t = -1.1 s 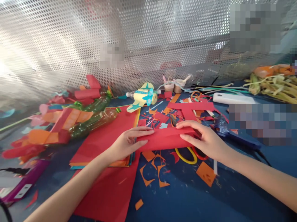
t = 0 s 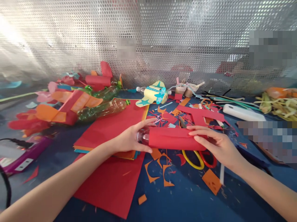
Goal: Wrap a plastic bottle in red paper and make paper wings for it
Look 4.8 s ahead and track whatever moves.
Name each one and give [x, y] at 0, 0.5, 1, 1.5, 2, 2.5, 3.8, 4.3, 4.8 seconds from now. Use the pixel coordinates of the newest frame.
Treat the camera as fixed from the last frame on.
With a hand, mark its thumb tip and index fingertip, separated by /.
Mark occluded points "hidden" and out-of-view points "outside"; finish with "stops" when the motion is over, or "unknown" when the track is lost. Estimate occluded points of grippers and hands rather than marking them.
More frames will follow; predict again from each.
blue hot glue gun: [234, 142] [234, 142] [234, 142] [234, 142] [234, 142] [234, 142] [240, 137] [230, 137] [225, 140]
left hand: [152, 152]/[157, 119] [157, 154]/[158, 130] [154, 158]/[158, 125] [152, 159]/[158, 123] [157, 144]/[161, 128] [157, 142]/[162, 133] unknown
right hand: [195, 137]/[189, 136] [193, 137]/[188, 135] [195, 138]/[188, 136] [194, 138]/[188, 137] [195, 137]/[189, 135] [195, 142]/[188, 126] [233, 144]/[234, 138] [239, 145]/[232, 139] [232, 148]/[227, 139]

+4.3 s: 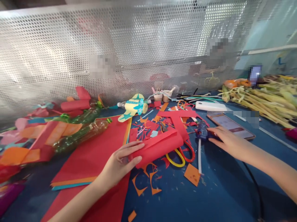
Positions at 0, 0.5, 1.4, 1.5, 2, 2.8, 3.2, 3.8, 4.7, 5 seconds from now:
plastic bottle wrapped in red paper: [156, 148] [157, 148] [158, 149] [158, 149] [157, 151] [156, 149] [160, 150] [159, 150] [161, 152] [160, 152]
left hand: [141, 156]/[144, 145] [141, 158]/[144, 147] [141, 160]/[146, 148] [141, 160]/[146, 148] [139, 159]/[144, 147] [140, 168]/[139, 138] [142, 170]/[141, 144] [142, 170]/[141, 145] [143, 165]/[143, 147] [143, 175]/[142, 139]
right hand: [210, 136]/[205, 132] [205, 140]/[202, 133] [174, 150]/[168, 134] [174, 149]/[169, 134] [175, 150]/[168, 133] [175, 147]/[170, 132] [176, 147]/[171, 133] [175, 144]/[171, 133] [174, 144]/[170, 134] [174, 143]/[171, 137]

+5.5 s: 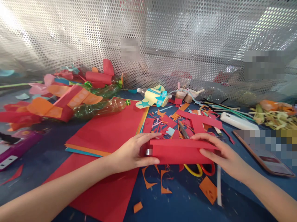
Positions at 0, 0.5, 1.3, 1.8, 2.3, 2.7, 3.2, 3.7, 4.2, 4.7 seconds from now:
left hand: [159, 164]/[161, 136] [160, 168]/[161, 133] [154, 161]/[157, 130] [157, 158]/[160, 135] [158, 154]/[161, 138] [158, 156]/[166, 142] [159, 150]/[168, 140] [155, 153]/[169, 149] [154, 155]/[168, 151] [157, 173]/[169, 150]
right hand: [198, 147]/[193, 140] [199, 147]/[193, 139] [200, 147]/[193, 139] [199, 148]/[194, 140] [197, 147]/[194, 140] [198, 149]/[191, 142] [197, 148]/[191, 145] [200, 155]/[197, 151] [201, 155]/[193, 151] [203, 154]/[193, 150]

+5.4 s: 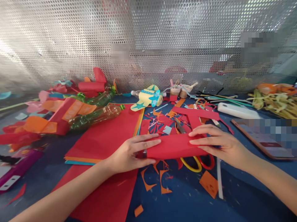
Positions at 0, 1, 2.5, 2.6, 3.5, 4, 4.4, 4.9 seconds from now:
plastic bottle wrapped in red paper: [174, 147] [168, 139] [170, 144] [170, 144] [169, 145] [169, 145] [169, 144] [166, 143]
blue hot glue gun: hidden [220, 138] hidden [200, 178] [213, 170] [226, 166] [249, 159] [216, 159]
left hand: [153, 162]/[163, 142] [151, 149]/[158, 135] [156, 159]/[157, 132] [156, 158]/[157, 132] [157, 159]/[158, 132] [157, 158]/[159, 133] [157, 156]/[160, 137] [157, 155]/[158, 133]
right hand: [199, 143]/[189, 143] [231, 151]/[223, 141] unknown

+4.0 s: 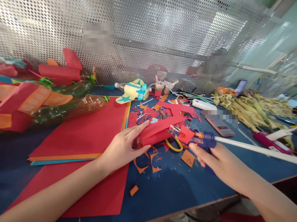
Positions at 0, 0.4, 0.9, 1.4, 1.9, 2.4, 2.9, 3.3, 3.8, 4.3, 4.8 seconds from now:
blue hot glue gun: [201, 139] [214, 132] [196, 136] [216, 128] [214, 129] [218, 127] [192, 134] [210, 123] [200, 124] [200, 124] [181, 130]
right hand: [190, 144]/[199, 159] [201, 135]/[209, 152] [185, 141]/[191, 153] [204, 132]/[213, 147] [202, 132]/[209, 146] [205, 128]/[211, 143] [184, 140]/[190, 151] [198, 128]/[208, 142] [189, 129]/[200, 144] [190, 130]/[200, 142] [174, 138]/[178, 148]

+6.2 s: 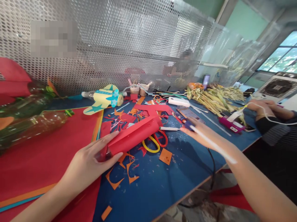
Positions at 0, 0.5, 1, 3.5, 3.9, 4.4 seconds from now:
plastic bottle wrapped in red paper: [133, 136] [129, 135] [128, 134] [128, 141] stops
blue hot glue gun: [187, 124] [174, 121] [174, 120] [171, 119] stops
left hand: [119, 151]/[118, 132] [116, 147]/[112, 132] [113, 148]/[110, 129] [109, 155]/[110, 136] [109, 157]/[113, 137] [111, 155]/[115, 139]
right hand: [182, 128]/[182, 127] [179, 127]/[175, 120] [175, 121]/[174, 119] [148, 140]/[142, 125] [147, 136]/[143, 124] [147, 135]/[144, 128]

